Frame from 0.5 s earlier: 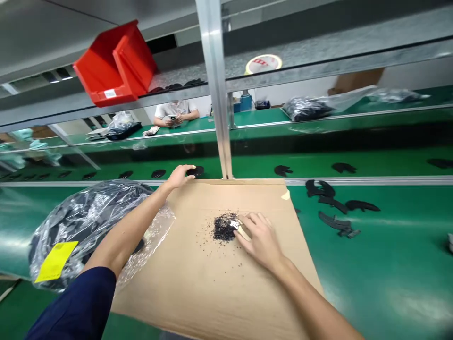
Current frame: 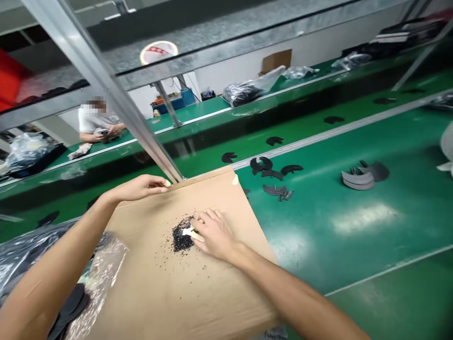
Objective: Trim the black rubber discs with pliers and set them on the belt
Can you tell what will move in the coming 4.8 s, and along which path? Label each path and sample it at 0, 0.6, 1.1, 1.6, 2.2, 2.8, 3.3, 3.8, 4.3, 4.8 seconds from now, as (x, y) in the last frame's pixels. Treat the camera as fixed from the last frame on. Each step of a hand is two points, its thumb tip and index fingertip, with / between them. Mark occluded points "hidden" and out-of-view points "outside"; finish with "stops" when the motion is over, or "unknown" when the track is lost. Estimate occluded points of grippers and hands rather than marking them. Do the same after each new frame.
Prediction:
cream-handled cutting pliers: (192, 233) (197, 225) (200, 217) (194, 218) (198, 211) (197, 218) (196, 219) (193, 224) (189, 228) (187, 229)
curved black rubber piece: (229, 157) (232, 160) (199, 156) (170, 225) (179, 215) (177, 223) (176, 224) (172, 229) (169, 232) (169, 233)
black rubber disc: hidden hidden hidden hidden hidden (153, 234) (166, 239) stops
left hand: (169, 187)/(169, 189) (236, 161)/(234, 158) (197, 157)/(198, 150) (159, 237)/(161, 229) (65, 271)/(75, 260) (154, 231)/(153, 230) (168, 234)/(161, 229) (170, 237)/(166, 227) (170, 233)/(170, 225) (171, 233)/(175, 223)
right hand: (192, 238)/(192, 226) (194, 233)/(199, 222) (196, 217)/(196, 215) (172, 229)/(181, 223) (178, 221)/(191, 220) (176, 229)/(186, 223) (176, 228)/(184, 221) (172, 237)/(182, 225) (167, 243)/(178, 228) (166, 245)/(174, 227)

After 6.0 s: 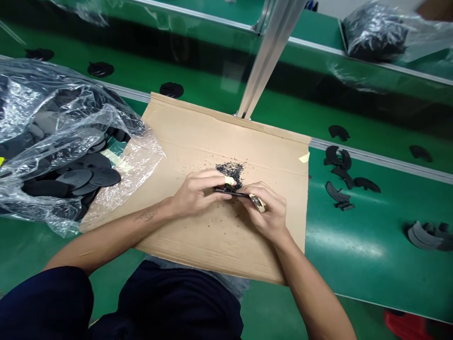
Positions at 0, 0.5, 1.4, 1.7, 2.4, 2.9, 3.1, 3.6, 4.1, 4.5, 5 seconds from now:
cream-handled cutting pliers: (257, 202) (254, 206) (253, 202) (259, 203) (256, 211) (250, 209) (255, 204) (245, 192) (243, 196) (249, 188) (245, 192)
curved black rubber piece: (236, 194) (235, 195) (231, 196) (236, 195) (230, 207) (222, 207) (230, 197) (234, 202) (232, 200) (227, 186) (224, 187)
black rubber disc: (226, 192) (225, 194) (223, 195) (226, 194) (221, 207) (215, 208) (223, 196) (229, 200) (227, 198) (221, 185) (220, 186)
left hand: (232, 197)/(235, 185) (232, 195)/(239, 186) (233, 197)/(235, 191) (233, 199)/(239, 185) (230, 201)/(230, 200) (228, 200)/(230, 205) (231, 203)/(235, 189) (234, 206)/(239, 199) (233, 203)/(240, 199) (226, 191)/(233, 183) (223, 187)/(231, 181)
right hand: (240, 196)/(237, 195) (239, 197)/(235, 196) (237, 198)/(234, 198) (238, 197)/(239, 196) (234, 207)/(234, 205) (233, 205)/(233, 205) (239, 196)/(238, 197) (242, 191)/(239, 180) (238, 198)/(234, 175) (241, 192)/(244, 175) (236, 197)/(239, 181)

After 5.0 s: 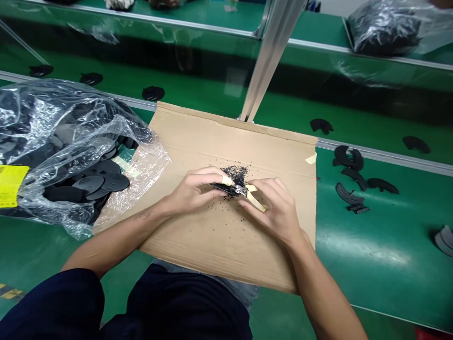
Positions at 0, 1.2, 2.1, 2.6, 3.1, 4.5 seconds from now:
cream-handled cutting pliers: (249, 195) (253, 190) (252, 194) (250, 196) (251, 197) (246, 215)
curved black rubber piece: (228, 190) (221, 175) (231, 193) (231, 195) (232, 198) (229, 202)
black rubber disc: (224, 189) (216, 175) (228, 191) (228, 194) (228, 197) (227, 201)
left hand: (227, 190)/(234, 184) (225, 178)/(223, 168) (226, 188)/(235, 184) (227, 190)/(236, 187) (227, 193)/(237, 190) (231, 196)/(239, 191)
right hand: (240, 200)/(243, 184) (242, 195)/(245, 184) (248, 195)/(248, 182) (247, 196)/(246, 186) (251, 194)/(250, 188) (248, 200)/(243, 201)

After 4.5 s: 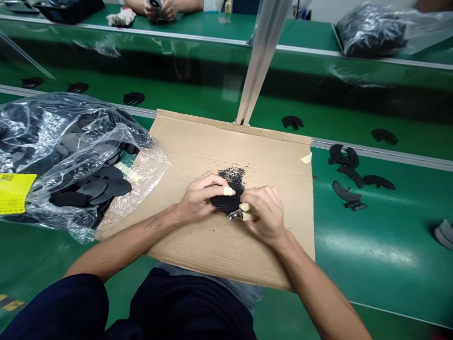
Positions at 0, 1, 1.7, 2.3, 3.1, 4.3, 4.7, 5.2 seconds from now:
cream-handled cutting pliers: (243, 213) (248, 197) (233, 205) (274, 191) (272, 181) (269, 185) (268, 188) (262, 192)
curved black rubber piece: (227, 202) (208, 105) (192, 108) stops
black rubber disc: (225, 201) (206, 105) (191, 108) stops
curved black rubber piece: (292, 121) (292, 121) (292, 121) (292, 119) (250, 180) (246, 183) (246, 187) (244, 191)
black rubber disc: hidden hidden hidden hidden hidden (150, 185) (225, 190) (227, 189)
left hand: (228, 196)/(235, 191) (210, 100)/(210, 102) (293, 134)/(291, 138) (291, 119)/(289, 119) (136, 149)/(137, 149) (158, 184)/(153, 183) (227, 203)/(228, 190) (230, 190)/(234, 168)
right hand: (245, 199)/(240, 200) (252, 193)/(248, 189) (239, 201)/(240, 200) (268, 186)/(273, 172) (249, 179)/(253, 176) (246, 183)/(255, 181) (246, 186)/(251, 183) (241, 190)/(248, 190)

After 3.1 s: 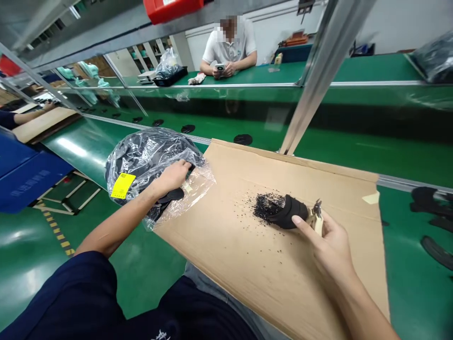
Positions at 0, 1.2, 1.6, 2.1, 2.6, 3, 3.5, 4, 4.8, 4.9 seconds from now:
cream-handled cutting pliers: (318, 218) (314, 222) (313, 225) (305, 228) (303, 229) (302, 231) (290, 236) (297, 231) (298, 237) (295, 239)
curved black rubber piece: (291, 212) (286, 215) (286, 219) (284, 223) (281, 223) (279, 225) (272, 224) stops
black rubber disc: hidden (197, 200) (265, 217) (266, 217) (266, 218) (266, 222) stops
left hand: (191, 170)/(191, 170) (203, 200)/(198, 199) (267, 229)/(268, 217) (268, 219)/(274, 197) (267, 218)/(272, 202) (266, 222)/(275, 211) (266, 225)/(275, 214) (268, 223)/(271, 217) (270, 228)/(275, 219) (270, 229)/(275, 219)
right hand: (290, 211)/(294, 210) (287, 215)/(296, 215) (287, 218)/(292, 216) (282, 220)/(288, 223) (278, 221)/(287, 225) (279, 223)/(283, 217) (281, 230)/(276, 230) (275, 225)/(281, 227) (277, 229)/(281, 231) (279, 231)/(281, 231)

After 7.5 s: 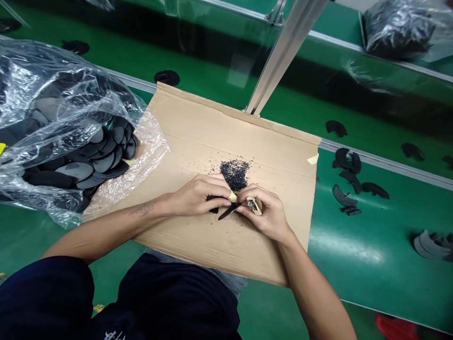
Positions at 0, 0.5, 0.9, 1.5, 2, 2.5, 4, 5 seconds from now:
cream-handled cutting pliers: (253, 205) (261, 207) (252, 199) (252, 198) (255, 195) (254, 192) (253, 191) (249, 197)
curved black rubber piece: (229, 210) (237, 197) (235, 194) (233, 194) (233, 195) (229, 183) (233, 191) (232, 198)
black rubber disc: (214, 205) (226, 197) (228, 192) (226, 192) (225, 194) (221, 182) (228, 189) (227, 196)
left hand: (233, 204)/(233, 207) (239, 205)/(242, 189) (235, 197)/(239, 188) (234, 198)/(239, 189) (235, 200)/(238, 191) (230, 184)/(235, 177) (225, 185)/(235, 182) (229, 192)/(236, 191)
right hand: (233, 208)/(240, 204) (244, 198)/(246, 196) (247, 193)/(241, 188) (247, 193)/(242, 184) (256, 190)/(244, 189) (249, 188)/(246, 181) (249, 192)/(248, 175) (247, 196)/(245, 180)

